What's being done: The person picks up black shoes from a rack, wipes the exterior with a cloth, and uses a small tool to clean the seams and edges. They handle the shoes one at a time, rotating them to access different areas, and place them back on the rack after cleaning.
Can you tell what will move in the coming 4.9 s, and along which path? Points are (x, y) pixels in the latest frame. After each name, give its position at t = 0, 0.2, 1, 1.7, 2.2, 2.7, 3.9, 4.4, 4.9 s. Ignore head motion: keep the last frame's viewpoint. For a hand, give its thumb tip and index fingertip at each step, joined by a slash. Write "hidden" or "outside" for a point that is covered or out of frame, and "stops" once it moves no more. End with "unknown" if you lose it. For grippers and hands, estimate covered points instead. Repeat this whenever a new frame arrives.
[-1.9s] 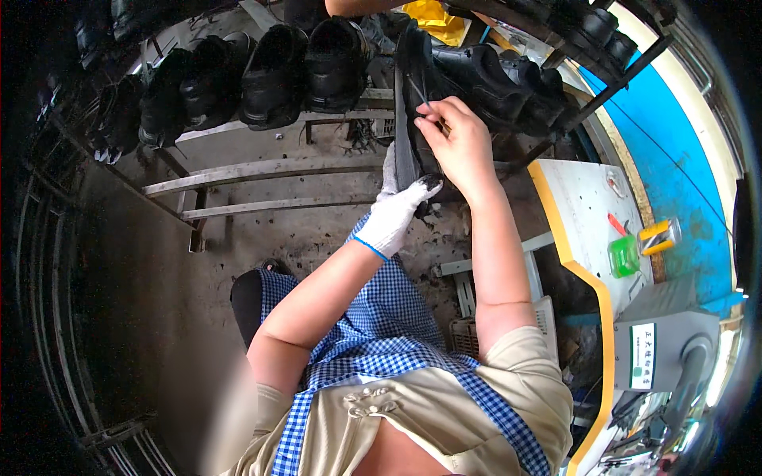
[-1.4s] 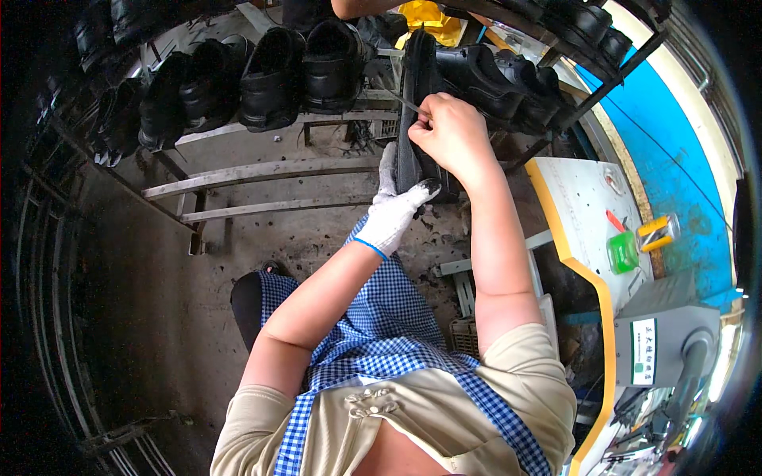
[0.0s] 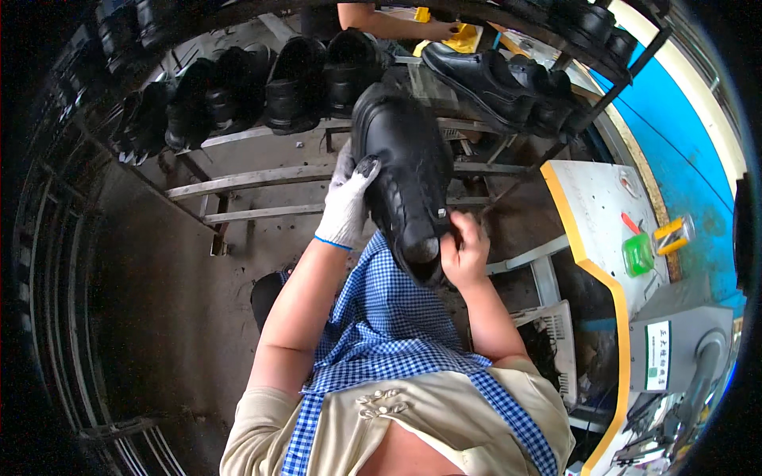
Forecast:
black lace-up shoe: (405, 178) (383, 207) (359, 274) (362, 278) (347, 268) (318, 237) (311, 248) (282, 237) (412, 143)
small yellow-handled knife: (457, 180) (445, 195) (398, 256) (418, 239) (432, 227) hidden (374, 219) (394, 252) hidden
left hand: (377, 159)/(367, 137) (368, 179)/(358, 149) (373, 256)/(377, 210) (366, 255)/(375, 216) (337, 236)/(336, 203) (258, 220)/(278, 205) (337, 268)/(336, 256) (312, 262)/(312, 245) (387, 340)/(417, 325)
right hand: (446, 231)/(451, 214) (426, 264)/(431, 242) (423, 240)/(421, 226) (415, 230)/(417, 224) (415, 250)/(421, 239) (349, 290)/(359, 213) (351, 235)/(352, 228) (373, 271)/(364, 255) (464, 230)/(416, 213)

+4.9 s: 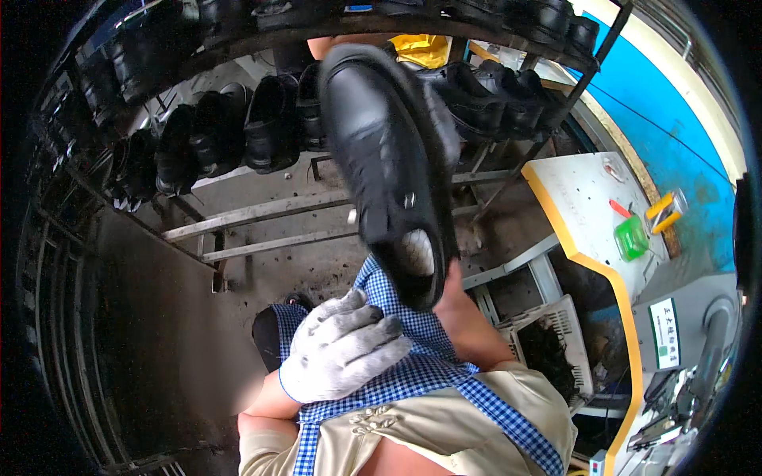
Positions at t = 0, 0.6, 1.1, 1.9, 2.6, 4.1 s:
black lace-up shoe: (387, 167) (391, 93) stops
black lace-up shoe: (467, 101) (467, 101) (458, 103) (347, 286) (348, 333) (412, 213)
small yellow-handled knife: hidden hidden (474, 136) (395, 273) (375, 313) hidden
left hand: (379, 358)/(404, 340) (360, 333)/(377, 311) (379, 301)/(388, 289) (341, 262)/(328, 218) (371, 316)/(372, 264) (286, 260)/(315, 250)
right hand: (446, 244)/(399, 234) (421, 151)/(408, 162) (470, 145)/(481, 135) (402, 277)/(396, 262) (397, 289)/(396, 280) (468, 253)/(474, 210)

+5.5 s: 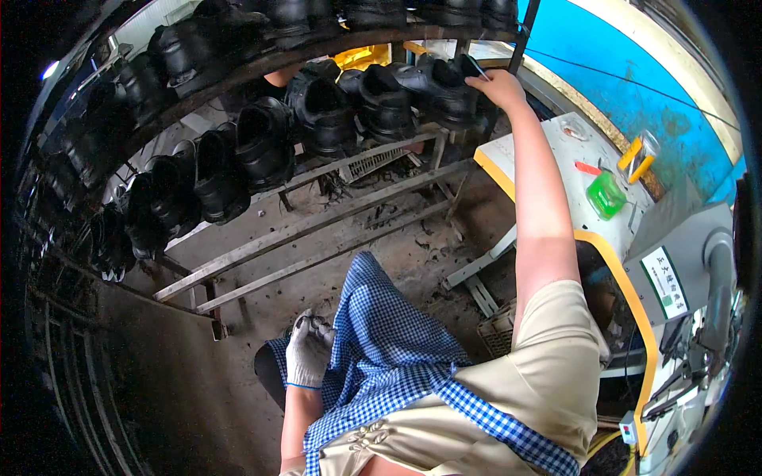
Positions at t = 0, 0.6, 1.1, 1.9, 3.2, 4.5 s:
black lace-up shoe: (438, 90) (444, 104) (427, 188) (318, 300) (297, 288) (300, 301)
black lace-up shoe: (476, 86) (478, 84) (495, 158) (363, 281) (358, 312) (360, 326)
small yellow-handled knife: (479, 69) (468, 88) (430, 176) (354, 339) (378, 274) (325, 276)
left hand: (303, 320)/(309, 313) (313, 319)/(318, 311) (359, 355)/(382, 336) (364, 349)/(357, 351) (311, 340)/(298, 321) (307, 347)/(303, 328)
right hand: (466, 83)/(481, 85) (471, 107)/(477, 104) (475, 245)/(489, 254) (372, 353)/(368, 338) (396, 265)/(379, 263) (335, 269)/(315, 263)

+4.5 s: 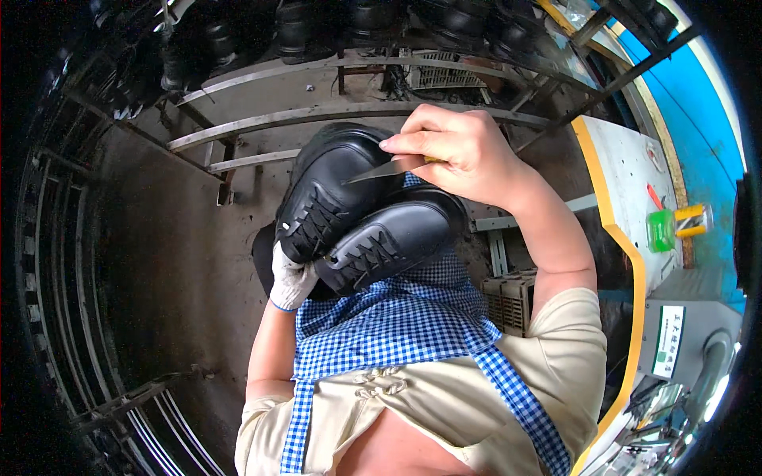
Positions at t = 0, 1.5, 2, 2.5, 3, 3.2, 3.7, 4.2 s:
black lace-up shoe: (331, 190) (339, 204) (347, 196) (270, 183) (277, 196) (286, 193) (289, 191) (303, 197)
black lace-up shoe: (393, 240) (402, 253) (402, 245) (341, 199) (358, 210) (364, 211) (365, 213) (372, 226)
small yellow-handled knife: (395, 168) (394, 195) (475, 124) (410, 156) (400, 160) (419, 150) (417, 171) (419, 201)
left hand: (322, 245)/(325, 222) (327, 252)/(329, 228) (337, 253)/(330, 228) (300, 244)/(278, 222) (307, 254)/(280, 230) (316, 254)/(287, 229) (316, 253)/(286, 227) (303, 254)/(294, 230)
right hand: (408, 164)/(390, 147) (423, 177)/(425, 166) (459, 160)/(461, 156) (449, 183)/(428, 160) (441, 180)/(416, 162) (421, 164)/(414, 143) (428, 175)/(416, 155) (448, 191)/(447, 177)

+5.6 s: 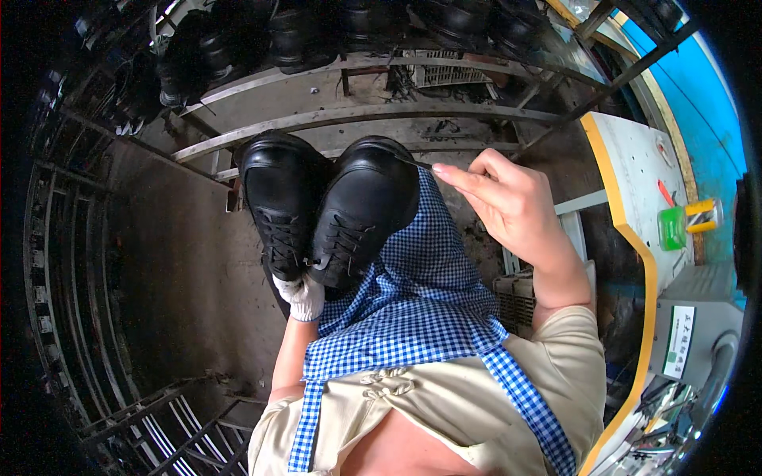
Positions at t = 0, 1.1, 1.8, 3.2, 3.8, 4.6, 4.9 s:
black lace-up shoe: (282, 200) (290, 203) (300, 200) (354, 200) (356, 201) (365, 200) (359, 200)
black lace-up shoe: (363, 212) (371, 218) (380, 218) (389, 245) stops
small yellow-handled knife: (423, 165) (425, 173) (450, 174) (446, 208) stops
left hand: (314, 258)/(288, 239) (322, 261)/(296, 242) (333, 264)/(302, 237) (336, 244)/(340, 222) (336, 244)/(343, 220) (343, 249)/(337, 244) (336, 247)/(337, 228)
right hand: (464, 191)/(440, 170) (465, 196)/(443, 175) (453, 190)/(442, 169) (443, 219)/(445, 213) (446, 219)/(446, 211) (456, 218)/(459, 207) (449, 222)/(453, 217)

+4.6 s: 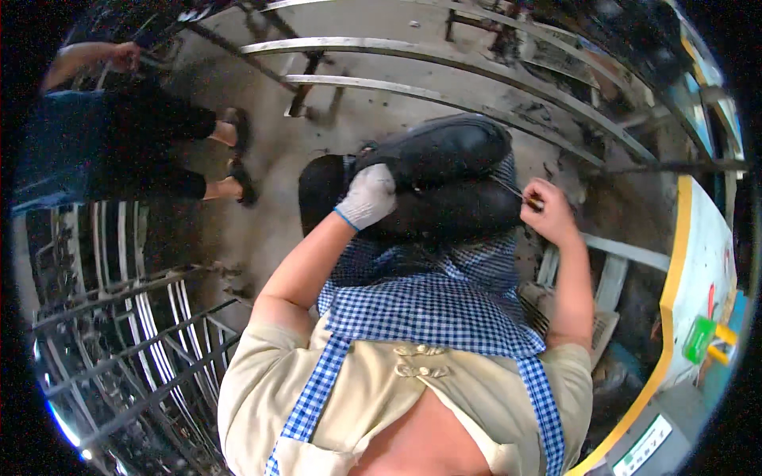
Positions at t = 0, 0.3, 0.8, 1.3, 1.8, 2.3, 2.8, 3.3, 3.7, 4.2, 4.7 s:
black lace-up shoe: (438, 152) (432, 150) (425, 145) (399, 146) (381, 148) (384, 144) (383, 134) (392, 140) (385, 139) (380, 137) (347, 118)
black lace-up shoe: (450, 212) (448, 209) (451, 207) (444, 209) (437, 202) (442, 198) (412, 209) (421, 210) (418, 198) (415, 193) (398, 183)
small yellow-handled knife: (519, 195) (522, 196) (541, 196) (528, 195) (535, 204) (536, 189) (452, 202) (463, 191) (429, 228) (485, 176) (495, 202)
left hand: (397, 193)/(392, 186) (392, 189)/(400, 170) (389, 193)/(400, 170) (379, 208)/(375, 179) (373, 214)/(363, 183) (377, 210)/(361, 177) (374, 148)/(389, 140) (392, 149)/(409, 148) (385, 149)/(402, 149) (382, 147)/(398, 147) (354, 136)/(364, 136)
right hand: (523, 207)/(530, 199) (514, 208)/(519, 205) (519, 209)/(527, 192) (531, 225)/(540, 199) (549, 239)/(548, 214) (544, 220)/(550, 198) (434, 222)/(451, 171) (449, 189)/(456, 172) (445, 224)/(439, 210) (448, 207)/(447, 206) (473, 208)/(476, 199)

